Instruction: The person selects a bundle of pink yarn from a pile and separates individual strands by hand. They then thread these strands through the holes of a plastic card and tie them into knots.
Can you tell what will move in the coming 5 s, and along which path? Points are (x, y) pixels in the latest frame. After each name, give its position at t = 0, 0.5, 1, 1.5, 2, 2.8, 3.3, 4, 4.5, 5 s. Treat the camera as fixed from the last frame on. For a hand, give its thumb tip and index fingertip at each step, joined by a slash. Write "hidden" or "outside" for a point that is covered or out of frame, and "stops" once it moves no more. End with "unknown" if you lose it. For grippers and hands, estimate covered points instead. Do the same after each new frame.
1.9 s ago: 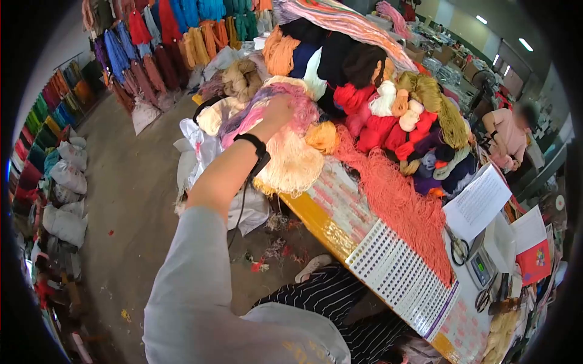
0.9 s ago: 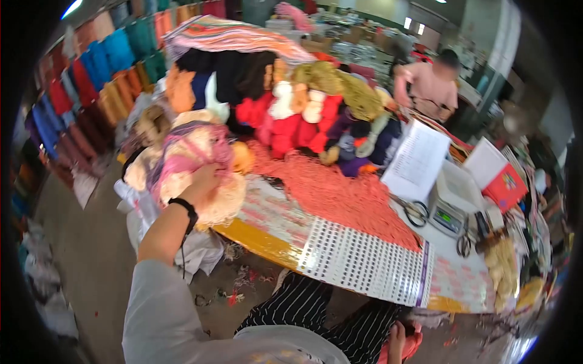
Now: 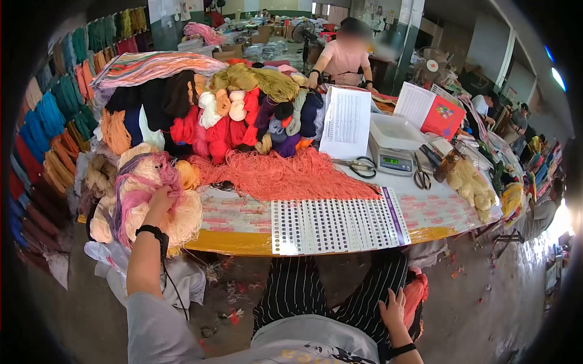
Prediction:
pink yarn bundle: (148, 185) (148, 183) (174, 206) (272, 270) (353, 249) (423, 202) (419, 199) (511, 167) (389, 253) (322, 266)
left hand: (174, 197)/(172, 192) (173, 194)/(172, 190) (189, 192)/(189, 190) (276, 289)/(280, 283) (351, 281)/(357, 276) (343, 206)/(348, 198) (297, 226)/(302, 223) (306, 242)/(313, 239) (353, 266)/(362, 238) (314, 257)/(318, 245)
right hand: (380, 303)/(391, 289) (372, 297)/(379, 288) (357, 293)/(357, 285) (282, 254)/(260, 255) (379, 226)/(366, 207) (447, 219)/(446, 219) (431, 198)/(435, 201) (540, 147)/(537, 140) (412, 246)/(405, 245) (352, 261)/(349, 250)

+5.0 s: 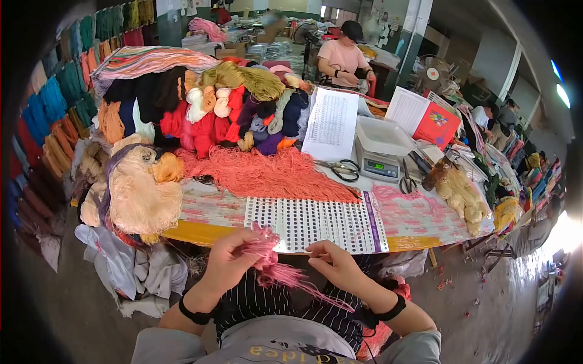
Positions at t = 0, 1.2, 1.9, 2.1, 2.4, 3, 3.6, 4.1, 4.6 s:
pink yarn bundle: (271, 262) (305, 256) (298, 255) (298, 256) (297, 260) (301, 262) (313, 271) (301, 271) (297, 263)
left hand: (262, 251)/(266, 240) (302, 263)/(301, 256) (295, 259)/(296, 234) (295, 260)/(296, 233) (295, 262)/(294, 238) (287, 261)/(287, 242) (303, 277)/(317, 259) (298, 270)/(306, 254) (291, 264)/(294, 255)
right hand: (311, 262)/(310, 251) (306, 268)/(304, 263) (306, 261)/(308, 253) (308, 262)/(311, 256) (312, 259)/(312, 249) (314, 262)/(313, 249) (310, 272)/(308, 264) (307, 268)/(305, 263) (300, 266)/(301, 260)

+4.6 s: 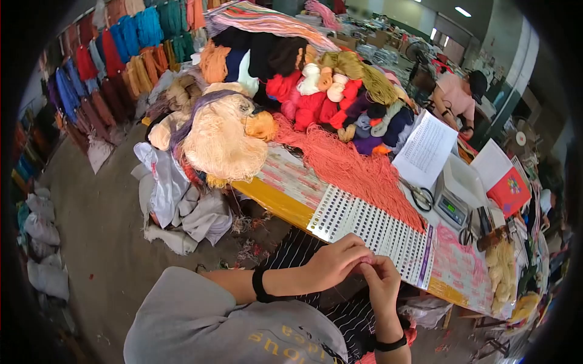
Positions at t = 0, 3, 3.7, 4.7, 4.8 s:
pink yarn bundle: (364, 262) (287, 83) (288, 148) (298, 140) (298, 139)
left hand: (360, 261)/(368, 254) outside (338, 142)/(340, 152) (333, 155)/(348, 166) (332, 154)/(345, 164)
right hand: (364, 266)/(367, 262) (350, 217)/(349, 216) (343, 216)/(344, 215) (349, 175)/(345, 179) (351, 177)/(346, 181)

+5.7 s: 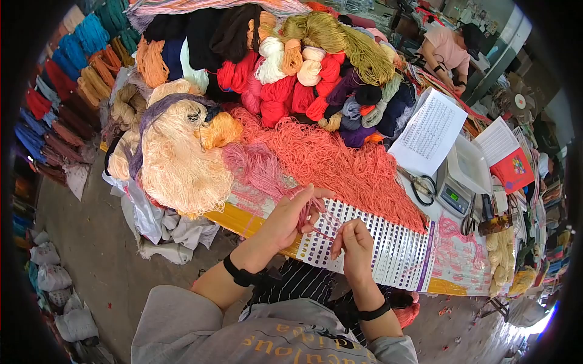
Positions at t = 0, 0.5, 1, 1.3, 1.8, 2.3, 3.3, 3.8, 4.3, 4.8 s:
pink yarn bundle: (261, 173) (262, 173) (261, 173) (257, 171) (238, 168) (246, 176) (253, 184) (256, 185) (258, 185) (254, 182)
thin pink yarn strand: (328, 227) (329, 230) (328, 233) (341, 224) hidden hidden (374, 209) (372, 208) (366, 206) (398, 194)
left hand: (310, 186)/(330, 196) (310, 187)/(331, 196) (310, 188)/(333, 196) (303, 189)/(318, 211) (156, 103)/(168, 103) (229, 133)/(248, 139) (329, 223)/(334, 217) (337, 229)/(337, 224) (342, 224)/(338, 218) (326, 217)/(323, 215)
right hand: (349, 223)/(341, 233) (348, 225)/(340, 234) (345, 228)/(337, 233) (364, 227)/(361, 227) (490, 255)/(489, 249) (438, 208)/(431, 212) (436, 148)/(419, 158) (427, 146)/(409, 153) (415, 147)/(397, 155) (492, 150)/(475, 146)

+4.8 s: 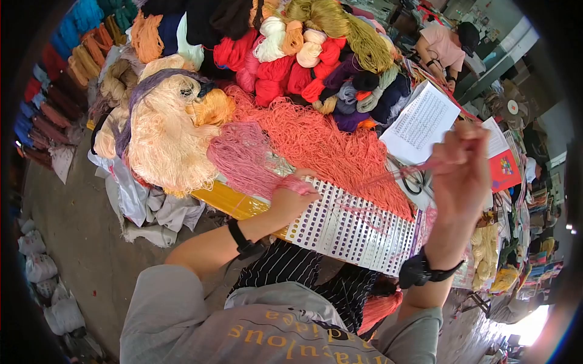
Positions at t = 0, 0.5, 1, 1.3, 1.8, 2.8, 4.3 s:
pink yarn bundle: (246, 159) (236, 149) (251, 168) (232, 152) (247, 151) (243, 158) (233, 143)
thin pink yarn strand: (396, 175) (377, 174) (365, 173) (366, 189) (369, 218) (357, 213) (372, 220)
left hand: (318, 197)/(315, 195) (285, 170)/(292, 151) (239, 138)/(241, 143) (172, 97)/(184, 93) (281, 126)/(290, 133) (309, 178)/(312, 179) (218, 81)/(220, 86)
right hand: (490, 138)/(476, 131) (465, 164)/(456, 167) (487, 203)/(482, 203) (465, 221)/(459, 225) (320, 198)/(321, 197) (318, 177)/(317, 181) (317, 179)/(316, 183)

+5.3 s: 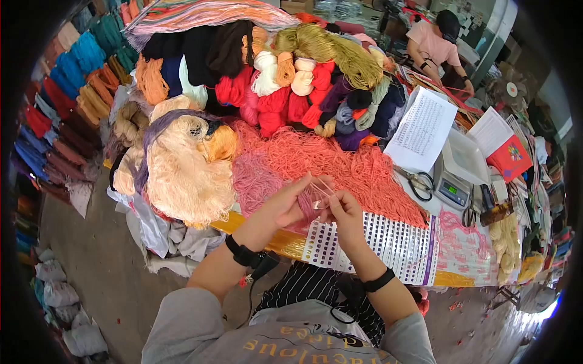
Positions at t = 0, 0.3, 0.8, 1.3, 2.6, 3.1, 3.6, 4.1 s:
pink yarn bundle: (262, 184) (260, 185) (257, 184) (255, 192) (257, 187) (257, 187) (258, 184) (249, 172)
thin pink yarn strand: (323, 189) (320, 191) (319, 197) hidden (379, 232) (382, 233) (382, 237) hidden
left hand: (308, 173)/(328, 180) (301, 170)/(320, 173) (297, 165)/(315, 169) (214, 155)/(219, 161) (329, 203)/(331, 207) (306, 179)/(310, 184) (321, 198)/(322, 199) (241, 121)/(249, 125)
right hand: (333, 196)/(328, 203) (335, 199)/(331, 207) (332, 204)/(328, 210) (458, 212)/(450, 206) (336, 202)/(335, 206) stops

